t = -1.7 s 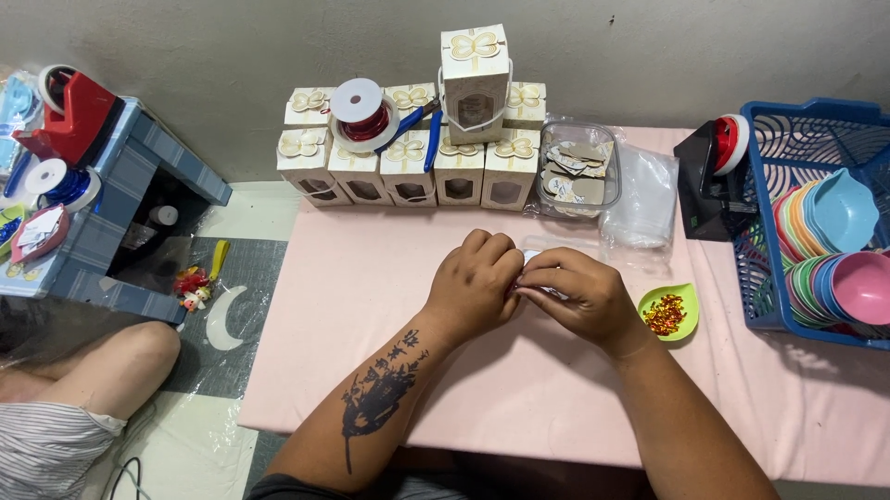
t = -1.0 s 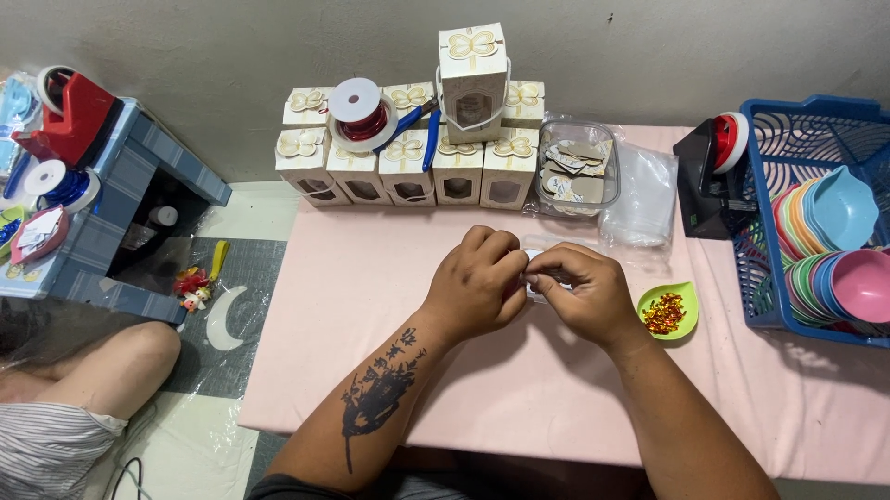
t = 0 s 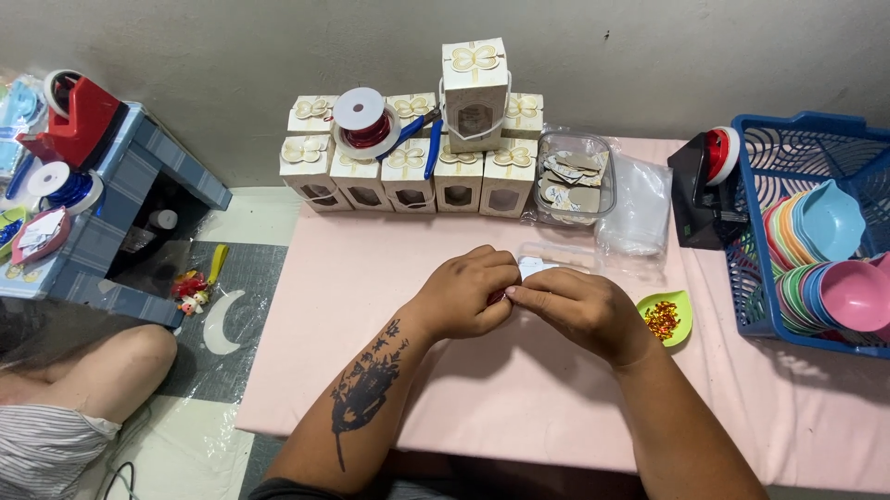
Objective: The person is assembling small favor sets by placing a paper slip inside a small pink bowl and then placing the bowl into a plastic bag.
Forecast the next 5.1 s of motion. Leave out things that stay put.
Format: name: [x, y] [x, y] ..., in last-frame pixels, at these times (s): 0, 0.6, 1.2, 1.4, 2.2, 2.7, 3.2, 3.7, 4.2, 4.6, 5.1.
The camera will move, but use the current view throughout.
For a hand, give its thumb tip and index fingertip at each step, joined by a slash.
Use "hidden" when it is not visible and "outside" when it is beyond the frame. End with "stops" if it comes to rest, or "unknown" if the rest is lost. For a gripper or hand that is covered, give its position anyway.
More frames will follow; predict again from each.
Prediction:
small pink bowl in clear plastic bag: [496, 296] [506, 290] [512, 279] [515, 280] [512, 280] [510, 271] [499, 280] [501, 285] [509, 274] [512, 273] [506, 268]
left hand: [509, 298]/[505, 298] [521, 288]/[515, 277] [531, 284]/[529, 250] [529, 283]/[533, 252] [533, 290]/[526, 255] [513, 272]/[524, 254] [518, 284]/[520, 269] [514, 284]/[523, 269] [522, 295]/[524, 241] [517, 278]/[531, 254] [519, 278]/[518, 252]
right hand: [518, 294]/[508, 291] [526, 281]/[521, 277] [542, 266]/[540, 255] [542, 265]/[539, 258] [541, 273]/[535, 276] [542, 279]/[534, 284] [532, 281]/[527, 283] [530, 276]/[525, 274] [539, 274]/[535, 276] [536, 273]/[536, 268] [537, 269]/[532, 267]

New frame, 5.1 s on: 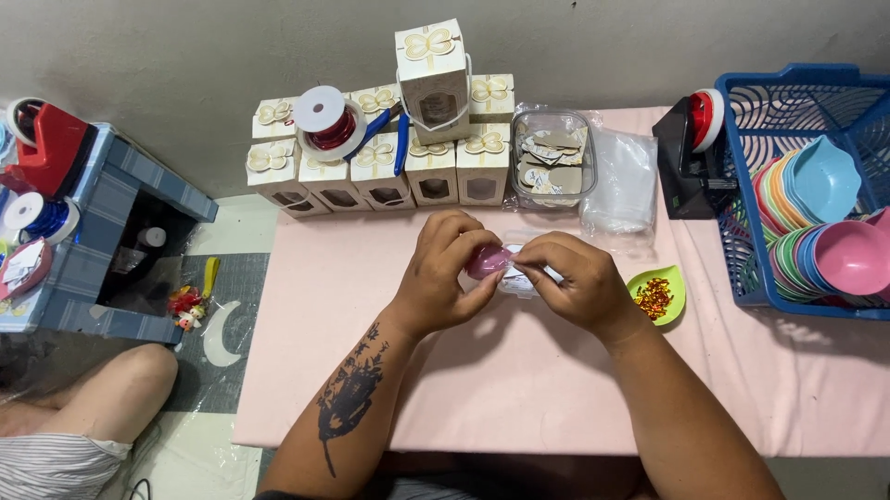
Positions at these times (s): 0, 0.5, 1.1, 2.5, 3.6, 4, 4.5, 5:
small pink bowl in clear plastic bag: [487, 261] [498, 257] [483, 277] [495, 305] [487, 309] [481, 316] [493, 307] [483, 309]
left hand: [502, 270]/[498, 243] [499, 277]/[498, 273] [509, 299]/[509, 257] [516, 296]/[519, 278] [509, 283]/[512, 289] [510, 296]/[512, 301] [513, 288]/[516, 287] [507, 283]/[511, 287]
right hand: [519, 259]/[513, 258] [518, 259]/[510, 262] [513, 275]/[508, 283] [515, 272]/[506, 271] [530, 277]/[527, 242] [512, 290]/[506, 281] [521, 270]/[517, 271] [547, 243]/[527, 227]

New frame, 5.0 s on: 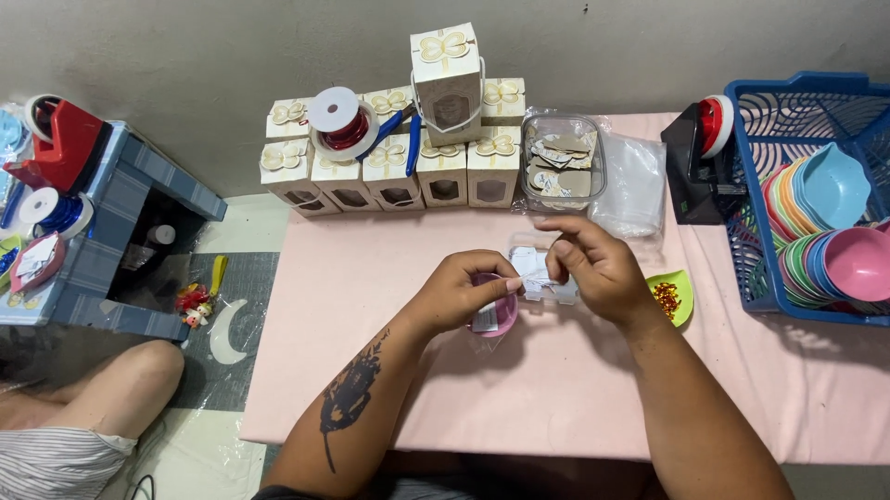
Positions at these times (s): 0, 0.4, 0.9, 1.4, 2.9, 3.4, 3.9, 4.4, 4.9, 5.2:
small pink bowl in clear plastic bag: [492, 311] [479, 316] [496, 311] [507, 317] [506, 298] [509, 308] [490, 287] [490, 289] [499, 303] [504, 312]
left hand: [517, 286]/[520, 290] [515, 289]/[521, 298] [520, 290]/[521, 291] [524, 292]/[525, 293] [522, 284]/[524, 283] [526, 287]/[529, 289] [500, 255]/[506, 259] [505, 261]/[509, 265] [516, 274]/[519, 279] [525, 287]/[527, 291]
right hand: [557, 246]/[537, 230] [526, 286]/[515, 275] [527, 274]/[525, 275] [539, 259]/[553, 284] [531, 266]/[534, 272] [540, 268]/[542, 275] [543, 278]/[547, 272] [541, 289]/[542, 277] [547, 271]/[541, 237] [548, 262]/[545, 265]

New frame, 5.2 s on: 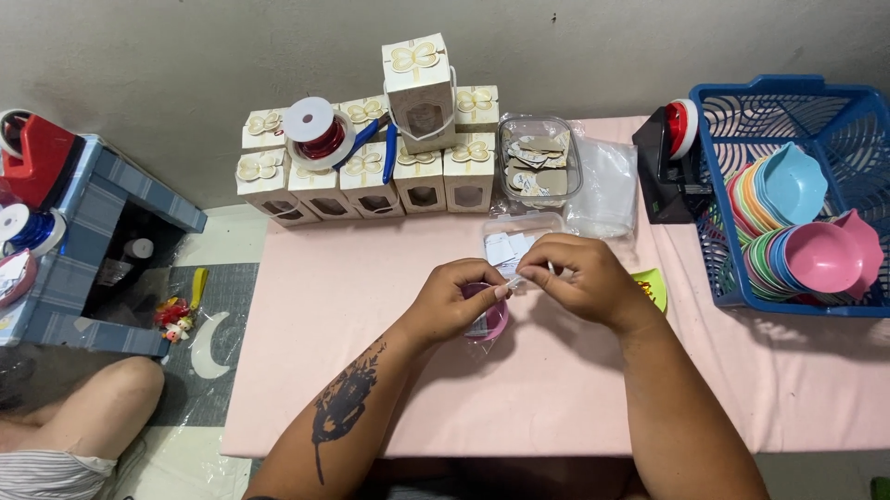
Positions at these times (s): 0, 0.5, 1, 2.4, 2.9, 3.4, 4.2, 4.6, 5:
small pink bowl in clear plastic bag: [484, 315] [488, 322] [488, 325] [485, 316] [478, 297] [485, 298] [492, 306] stops
red and gold twist tie: hidden hidden hidden [584, 267] [502, 267] [499, 272] [507, 276] hidden hidden
green leaf-shaped bowl of twist ties: [649, 289] [649, 289] [633, 304] [597, 292] [614, 281] stops
left hand: [503, 290]/[506, 294] [509, 299]/[505, 306] [510, 303]/[511, 308] [507, 292]/[510, 295] [491, 265]/[497, 267] [496, 270]/[500, 271] [502, 278]/[506, 281] [503, 278]/[507, 282] [503, 281]/[505, 289]
right hand: [524, 265]/[522, 268] [648, 283]/[639, 272] [626, 306]/[616, 294] [587, 272]/[583, 262] [509, 265]/[512, 259] [506, 281]/[516, 247] [513, 283]/[508, 266] [512, 286]/[508, 262] [512, 292]/[507, 266]

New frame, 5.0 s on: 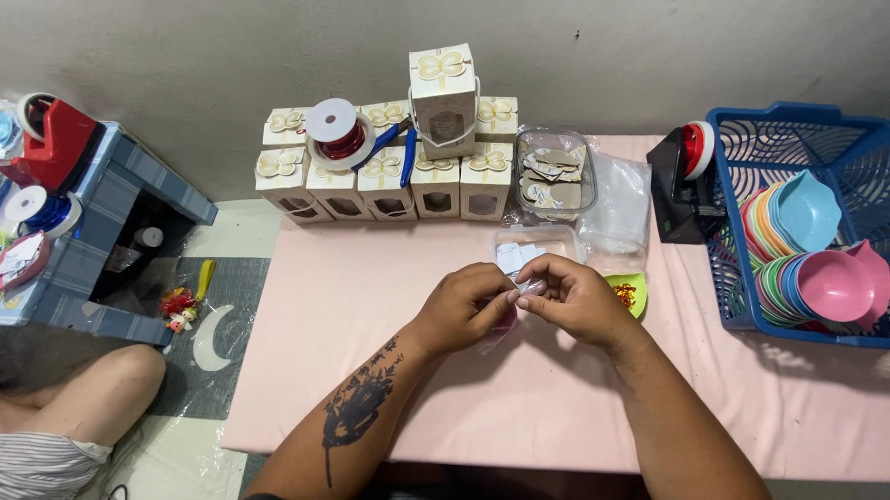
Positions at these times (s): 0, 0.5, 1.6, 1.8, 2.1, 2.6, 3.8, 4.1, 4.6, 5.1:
left hand: [514, 292]/[516, 300] [509, 287]/[514, 294] [515, 289]/[518, 282] [515, 289]/[519, 284] [512, 289]/[516, 285] [513, 288]/[516, 284] [513, 285]/[518, 274] [512, 284]/[521, 272] [518, 289]/[520, 280] [517, 290]/[517, 282]
right hand: [521, 303]/[517, 277] [520, 295]/[516, 278] [530, 283]/[527, 275] stops

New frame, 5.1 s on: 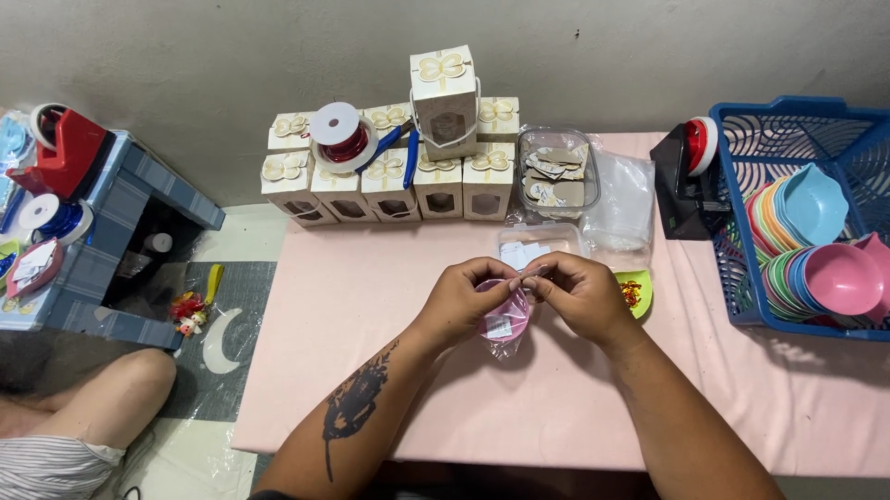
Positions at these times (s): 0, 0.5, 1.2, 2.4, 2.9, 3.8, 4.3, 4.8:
right hand: [527, 280]/[524, 271] [529, 291]/[523, 274] [529, 286]/[517, 277] [528, 280]/[522, 276] [525, 279]/[519, 275] [526, 277]/[527, 281] [526, 277]/[530, 288] [527, 274]/[531, 287]

